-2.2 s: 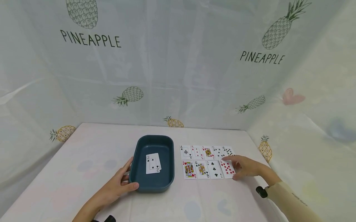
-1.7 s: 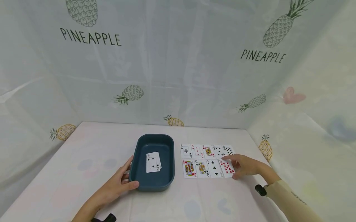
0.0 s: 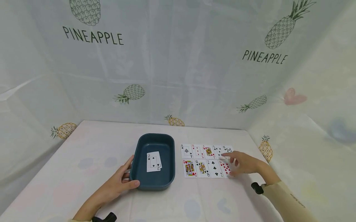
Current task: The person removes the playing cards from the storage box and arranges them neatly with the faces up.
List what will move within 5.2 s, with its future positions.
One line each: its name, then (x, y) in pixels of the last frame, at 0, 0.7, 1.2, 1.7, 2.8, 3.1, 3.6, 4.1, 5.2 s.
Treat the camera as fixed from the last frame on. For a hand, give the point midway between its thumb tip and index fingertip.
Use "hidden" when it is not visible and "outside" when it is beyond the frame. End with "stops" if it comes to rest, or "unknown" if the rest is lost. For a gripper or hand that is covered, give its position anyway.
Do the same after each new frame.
two of spades playing card: (154, 161) (154, 161) (154, 161) (154, 161) (153, 163) (153, 163) (153, 162) (154, 159) (211, 160)
right hand: (227, 167) (187, 150) (160, 153) (150, 158) (151, 165) (152, 166) (150, 164) (152, 161) (212, 162)

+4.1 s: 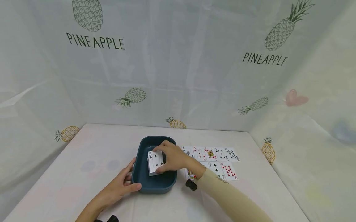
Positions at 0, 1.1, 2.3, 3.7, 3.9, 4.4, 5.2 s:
two of spades playing card: (156, 162) (212, 162) (242, 171) stops
right hand: (154, 164) (213, 164) (244, 174) (243, 174) (243, 174) (241, 173) (200, 153)

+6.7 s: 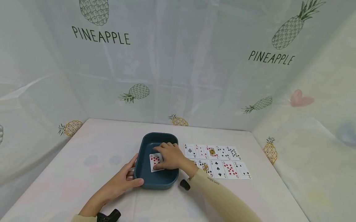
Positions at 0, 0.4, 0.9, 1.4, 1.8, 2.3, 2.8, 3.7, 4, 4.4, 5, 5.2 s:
ten of hearts playing card: (157, 162) (157, 162) (157, 162) (157, 163) (156, 163) (156, 158) (175, 151) (198, 182) (197, 188) stops
right hand: (152, 160) (153, 163) (154, 163) (154, 165) (153, 165) (152, 159) (172, 152) (196, 185) (194, 192) stops

